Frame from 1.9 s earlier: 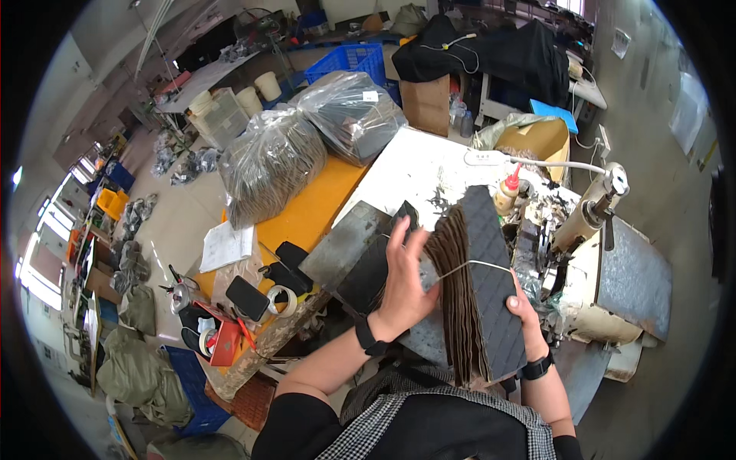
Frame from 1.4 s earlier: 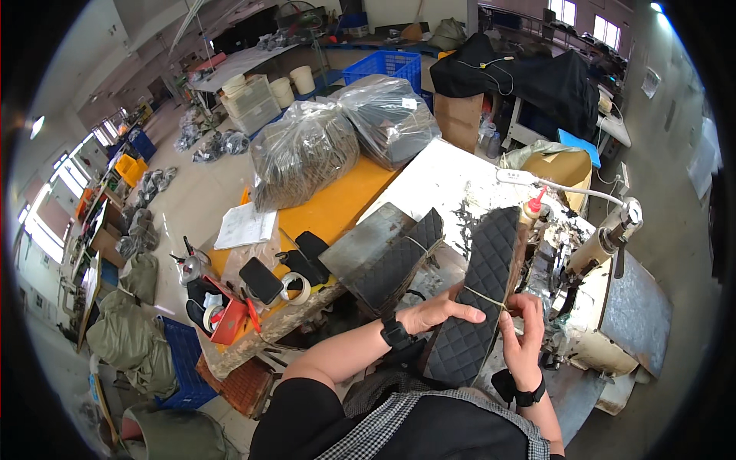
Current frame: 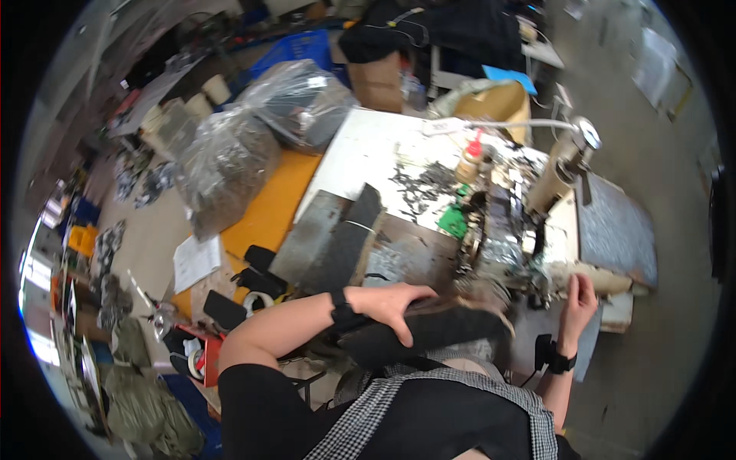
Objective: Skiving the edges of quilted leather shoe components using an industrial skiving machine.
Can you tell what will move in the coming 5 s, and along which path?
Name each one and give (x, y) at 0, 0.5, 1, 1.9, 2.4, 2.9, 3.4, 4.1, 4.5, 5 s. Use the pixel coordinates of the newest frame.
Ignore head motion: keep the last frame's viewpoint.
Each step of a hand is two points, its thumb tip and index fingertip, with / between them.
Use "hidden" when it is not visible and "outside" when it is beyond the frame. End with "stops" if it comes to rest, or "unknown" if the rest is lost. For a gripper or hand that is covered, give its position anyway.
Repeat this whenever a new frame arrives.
stack of quilted leather pieces: (435, 328) (395, 272) (438, 267) (447, 284) stops
thin pale rubber band: (513, 295) (502, 308) (508, 299) stops
brown quilted leather piece: hidden hidden hidden (470, 254) (503, 258) (490, 284) (507, 288) (513, 292) (547, 292) (547, 314)
brown quilted leather piece: hidden hidden hidden hidden hidden hidden hidden hidden (490, 296) (507, 295)
left hand: (406, 343)/(435, 294) (382, 306)/(409, 270) (440, 276)/(427, 255) (455, 275)/(446, 274) (459, 253)/(455, 240) (490, 220)/(494, 214) (503, 227)/(509, 222) (512, 228)/(513, 220) (484, 249)/(487, 242) (495, 248)/(501, 250)
right hand: (574, 278)/(572, 278) (508, 318)/(510, 317) (510, 314)/(517, 299) (431, 320)/(464, 268) (503, 290)/(506, 270) (507, 295)/(503, 282) (516, 311)/(515, 297) (515, 304)/(509, 289) (541, 291)/(526, 282) (556, 303)/(550, 289)

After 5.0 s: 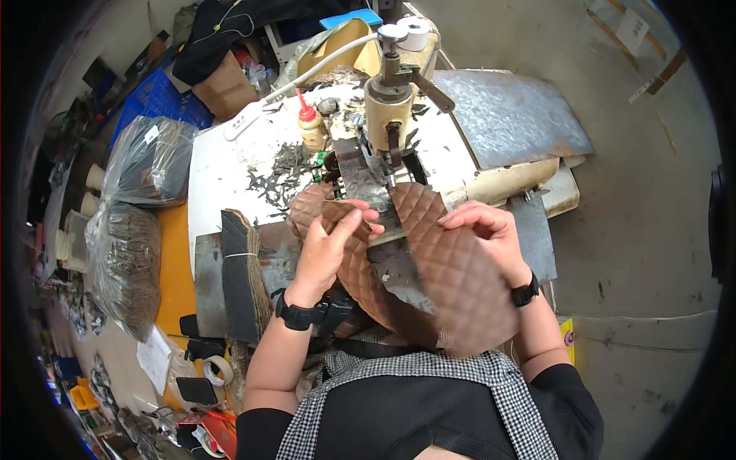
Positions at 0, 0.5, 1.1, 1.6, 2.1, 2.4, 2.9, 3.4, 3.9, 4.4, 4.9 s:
brown quilted leather piece: (451, 267) (500, 120) (500, 120) (500, 120) (500, 120) hidden hidden hidden hidden hidden hidden
brown quilted leather piece: (366, 287) (394, 276) (437, 249) (474, 219) (520, 112) (495, 127) stops
brown quilted leather piece: hidden (339, 274) (339, 274) (339, 274) (339, 274) (339, 274) (328, 264) (320, 282) (309, 293) (333, 282) (374, 284)
left hand: (359, 214)/(371, 209) (342, 209)/(356, 203) (354, 211)/(350, 192) (375, 210)/(372, 198) (333, 259)/(306, 241) (333, 256)/(316, 244) (332, 246)/(313, 239) (330, 255)/(345, 231) (315, 257)/(325, 227) (338, 273)/(336, 261) (366, 277)/(349, 243)
right hand: (467, 235)/(449, 224) (520, 134)/(531, 122) (441, 254)/(425, 236) (469, 205)/(460, 201) (531, 127)/(530, 128) (521, 127)/(526, 112) (472, 169)/(469, 167) (422, 232)/(412, 213) (366, 294)/(347, 267) (390, 248)/(394, 216) (398, 242)/(384, 226)

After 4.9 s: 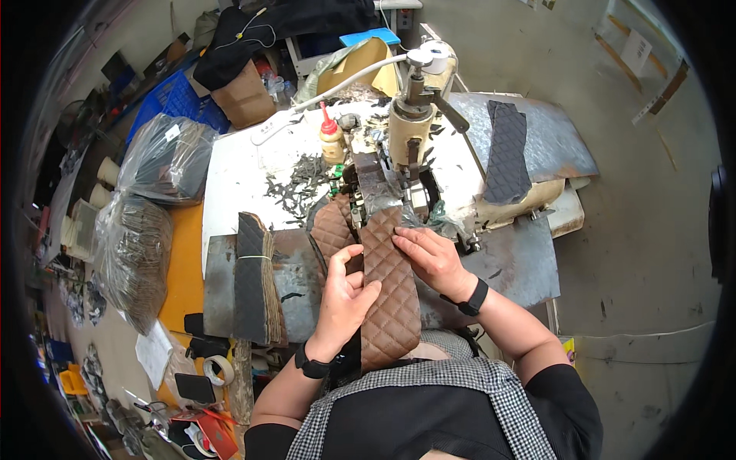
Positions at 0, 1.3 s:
brown quilted leather piece: (389, 287) (525, 150)
left hand: (379, 283)/(364, 251) (325, 240)/(297, 220)
right hand: (410, 253)/(399, 236) (521, 163)/(525, 178)

